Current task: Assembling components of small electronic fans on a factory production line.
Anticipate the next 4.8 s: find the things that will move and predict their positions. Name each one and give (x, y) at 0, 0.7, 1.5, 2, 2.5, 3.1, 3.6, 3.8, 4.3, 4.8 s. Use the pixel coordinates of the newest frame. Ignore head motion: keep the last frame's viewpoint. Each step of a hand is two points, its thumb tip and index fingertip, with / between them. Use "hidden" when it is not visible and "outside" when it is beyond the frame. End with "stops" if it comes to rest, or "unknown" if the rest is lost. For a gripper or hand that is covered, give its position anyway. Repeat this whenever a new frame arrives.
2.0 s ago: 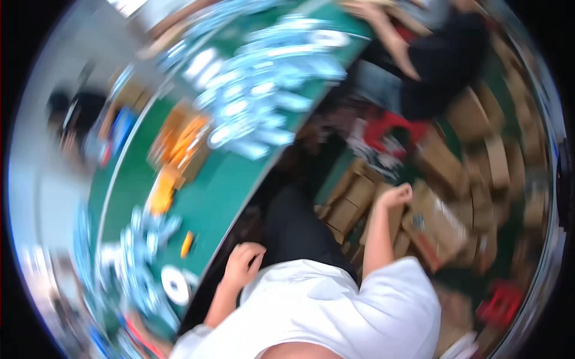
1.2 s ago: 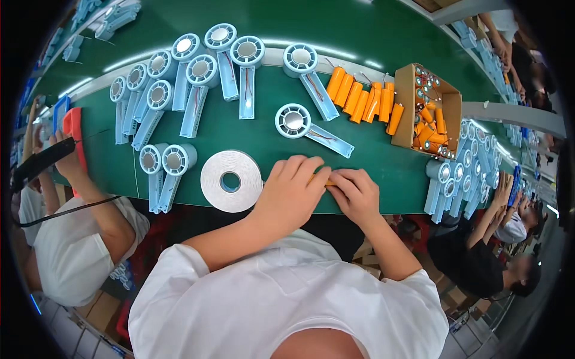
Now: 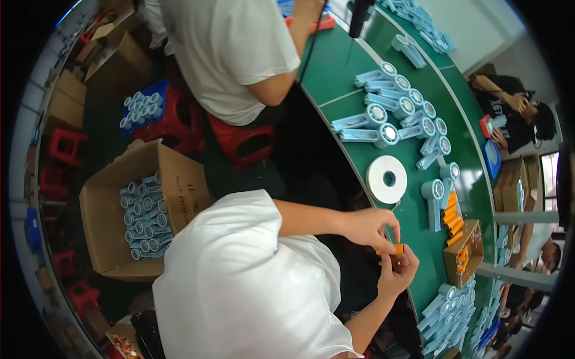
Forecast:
white foam tape roll: (387, 179) (399, 194) (415, 185) (406, 211) (419, 208) (413, 235) (386, 190) stops
orange battery with wires: (392, 250) (421, 231) (404, 235) (445, 242) (461, 232) (464, 237) (435, 258) (439, 263) (445, 276) (437, 344)
pair of light blue fan housings: hidden hidden hidden hidden (448, 91) (448, 91) (448, 91) (437, 94) (454, 104) (429, 291)
left hand: (387, 251)/(391, 241) (367, 197)/(388, 197) (396, 212)/(407, 191) (379, 224)/(399, 212) (390, 224)/(412, 213) (389, 254)/(401, 235) (409, 147)/(419, 138) (417, 87)/(436, 82) (440, 92)/(457, 98) (423, 272)/(425, 287)
right hand: (383, 252)/(402, 240) (405, 234)/(420, 217) (377, 243)/(396, 224) (418, 248)/(433, 231) (440, 232)/(454, 219) (448, 229)/(463, 241) (415, 257)/(431, 257) (415, 263)/(431, 261) (417, 276)/(431, 277) (415, 342)/(423, 342)

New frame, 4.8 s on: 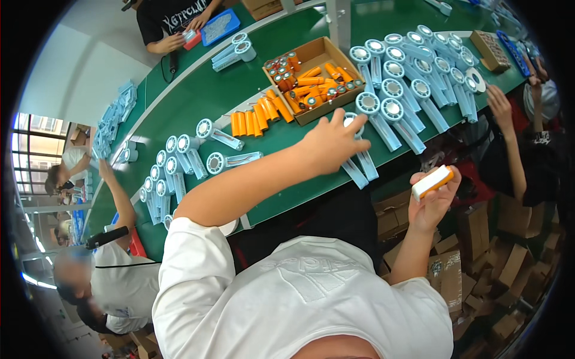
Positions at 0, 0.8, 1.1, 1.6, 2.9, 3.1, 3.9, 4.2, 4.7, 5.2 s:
white foam tape roll: (229, 227) (229, 227) (229, 227) (229, 227) (224, 212) (215, 213) (210, 216) stops
orange battery with wires: (434, 182) (326, 189) (328, 186) (346, 188) (345, 168) (308, 183) (321, 198) (318, 200) (296, 204) (278, 200)
light blue fan housing: (226, 162) (226, 162) (226, 162) (226, 162) (226, 162) (226, 162) (248, 160) (259, 202) stops
pair of light blue fan housings: (358, 154) (348, 128) stops
pair of light blue fan housings: (236, 50) (256, 51) (254, 58) (273, 175) (306, 139) stops
left hand: (336, 154)/(361, 148) (259, 50)/(261, 28) (261, 53)/(264, 42) (281, 165)/(279, 142) (235, 225)/(227, 212) (233, 228)/(224, 215) (241, 162)/(242, 160) (258, 199)/(255, 199) (264, 202)/(260, 203) (262, 202)/(257, 205)
right hand: (429, 194)/(446, 161) (326, 204)/(331, 172) (326, 201)/(332, 168) (346, 206)/(350, 166) (339, 174)/(351, 147) (304, 190)/(312, 159) (319, 206)/(327, 182) (312, 207)/(322, 187) (296, 207)/(293, 205) (288, 200)/(269, 195)

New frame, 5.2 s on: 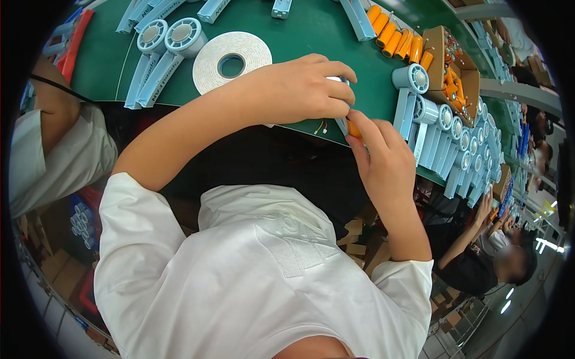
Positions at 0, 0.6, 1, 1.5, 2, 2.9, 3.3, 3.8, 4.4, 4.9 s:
orange battery with wires: (354, 128) (352, 121) (363, 134) (354, 124) (352, 121) (349, 116) (348, 130) (335, 143) (453, 11) (445, 23)
light blue fan housing: (341, 112) (344, 116) (346, 115) (345, 115) (339, 111) (341, 103) (337, 122) (327, 136) outside (446, 16)
left hand: (323, 108)/(321, 109) (322, 103)/(322, 107) (324, 103)/(326, 107) (324, 104)/(329, 107) (327, 101)/(336, 106) (332, 100)/(334, 100) (323, 130)/(339, 131) (313, 152)/(331, 154) (290, 164)/(287, 165) (284, 139)/(290, 140)
right hand: (359, 137)/(357, 116) (353, 128)/(349, 114) (361, 134)/(363, 124) (349, 124)/(352, 114) (346, 123)/(347, 106) (355, 139)/(356, 131) (356, 137)/(357, 122) (345, 153)/(341, 131) (464, 14)/(459, 18) (450, 21)/(451, 21)

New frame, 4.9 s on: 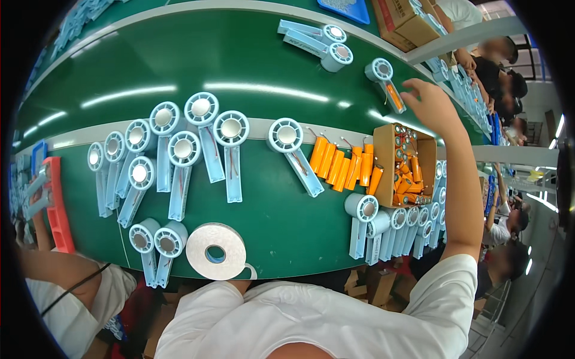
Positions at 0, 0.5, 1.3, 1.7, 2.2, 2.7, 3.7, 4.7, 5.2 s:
white foam tape roll: (216, 252) (216, 252) (216, 252) (216, 252) (216, 252) (217, 253) (255, 262) (274, 278) (251, 241)
orange battery with wires: (318, 153) (304, 158) (293, 311) (282, 305) (283, 303) (307, 266) (315, 299) (315, 307) (323, 259)
left hand: (268, 248)/(273, 244) (274, 245)/(272, 237) (295, 297)/(295, 280) (289, 290)/(281, 285) (283, 296)/(283, 285) (216, 265)/(215, 251) (267, 271)/(248, 256) (288, 277)/(270, 257) (262, 240)/(242, 225)
right hand: (400, 96)/(401, 90) (306, 158)/(301, 131) (294, 306)/(297, 283) (301, 285)/(292, 270) (284, 290)/(289, 287) (305, 251)/(317, 243) (306, 287)/(318, 261) (292, 270)/(335, 279) (308, 245)/(338, 235)

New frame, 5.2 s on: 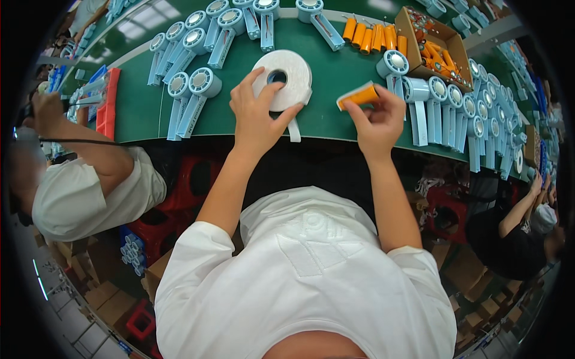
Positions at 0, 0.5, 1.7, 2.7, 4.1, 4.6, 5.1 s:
white foam tape roll: (282, 81) (281, 76) (296, 67) stops
orange battery with wires: (358, 97) (352, 89) (335, 147) (358, 186) (315, 114) (302, 115) (290, 115)
light blue fan housing: (316, 17) (316, 17) (322, 23) (283, 99) (285, 115) (273, 110) (276, 111)
left hand: (297, 101)/(278, 83) (306, 101)/(278, 74) (306, 16)/(319, 15) (263, 102)/(271, 98) (271, 119)/(272, 118) stops
right hand: (345, 104)/(374, 88) (342, 100)/(365, 82) (336, 161)/(333, 138) (364, 206)/(361, 176) (320, 122)/(310, 108) (307, 120)/(285, 108) (308, 115)/(298, 100)

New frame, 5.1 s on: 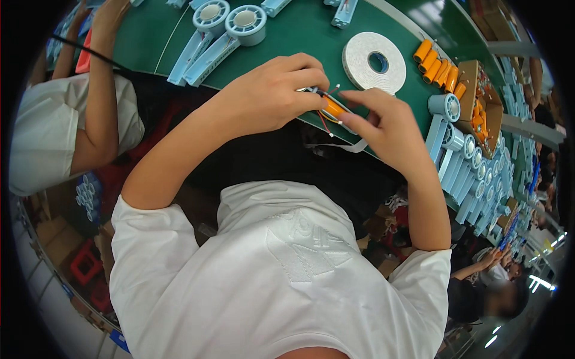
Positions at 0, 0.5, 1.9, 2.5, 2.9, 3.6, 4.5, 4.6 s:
orange battery with wires: (333, 109) (338, 115) hidden hidden (465, 27) stops
orange battery with wires: (422, 51) (422, 51) (417, 135) (424, 139) (407, 141) (366, 146) (385, 157) (394, 153)
light blue fan housing: (319, 97) (315, 104) (449, 21) stops
left hand: (307, 104)/(313, 102) (306, 106)/(317, 105) (404, 204)/(408, 193) (439, 206)/(433, 193) (431, 193)/(419, 180) (370, 165)/(378, 138) (376, 155)/(396, 137) (365, 120)/(388, 101)
right hand: (351, 117)/(347, 96) (386, 72)/(392, 50) (391, 142)/(423, 121) (399, 147)/(434, 122) (415, 164)/(449, 138) (382, 152)/(382, 124) (369, 166)/(396, 147) (379, 160)/(408, 140)

